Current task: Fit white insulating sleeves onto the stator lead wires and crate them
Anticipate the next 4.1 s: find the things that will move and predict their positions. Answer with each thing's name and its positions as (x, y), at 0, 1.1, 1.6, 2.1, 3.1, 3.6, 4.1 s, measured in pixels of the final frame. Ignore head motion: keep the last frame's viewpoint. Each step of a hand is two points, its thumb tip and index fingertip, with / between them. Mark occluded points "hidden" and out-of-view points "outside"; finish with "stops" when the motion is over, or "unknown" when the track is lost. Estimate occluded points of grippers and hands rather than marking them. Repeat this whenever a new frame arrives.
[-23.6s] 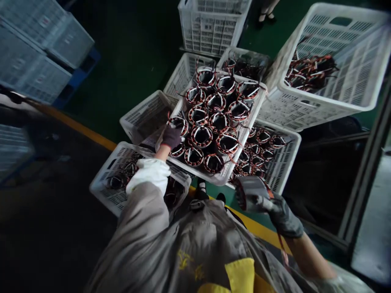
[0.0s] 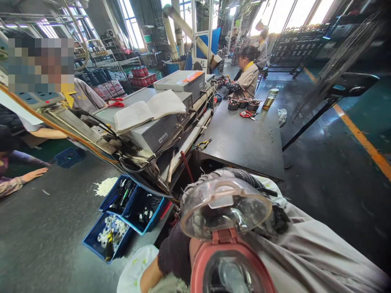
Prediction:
pink water bottle with clear flip lid: hidden hidden hidden (196, 191) (217, 141) (222, 137) (222, 137)

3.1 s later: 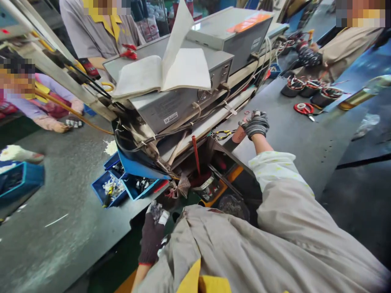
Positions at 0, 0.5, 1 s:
pink water bottle with clear flip lid: (242, 130) (250, 127) (250, 127)
left hand: (162, 212)/(157, 211) (160, 223)/(158, 212) (135, 275)/(136, 256)
right hand: (238, 123)/(252, 113) (239, 141)/(240, 137) (149, 243)/(152, 237)

